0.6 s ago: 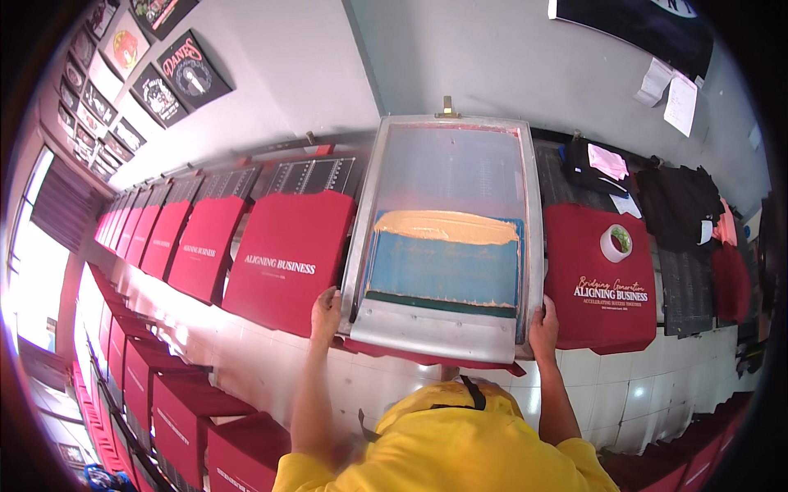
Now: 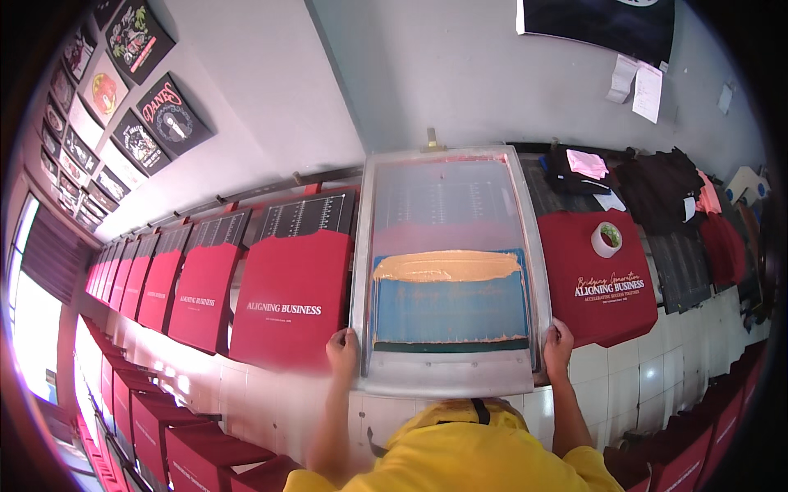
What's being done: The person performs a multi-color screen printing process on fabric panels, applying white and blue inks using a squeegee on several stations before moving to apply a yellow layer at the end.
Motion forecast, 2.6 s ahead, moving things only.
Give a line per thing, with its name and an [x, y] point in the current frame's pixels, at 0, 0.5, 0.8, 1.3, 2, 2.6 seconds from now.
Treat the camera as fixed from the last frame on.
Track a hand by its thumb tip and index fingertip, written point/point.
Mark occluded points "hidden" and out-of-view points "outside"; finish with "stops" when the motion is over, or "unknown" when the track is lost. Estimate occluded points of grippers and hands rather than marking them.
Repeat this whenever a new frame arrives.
aluminum screen printing frame with yellow ink: [447, 266] [445, 285] [445, 278] stops
right hand: [553, 327]/[551, 318] [550, 343]/[550, 335] [548, 336]/[547, 327] stops

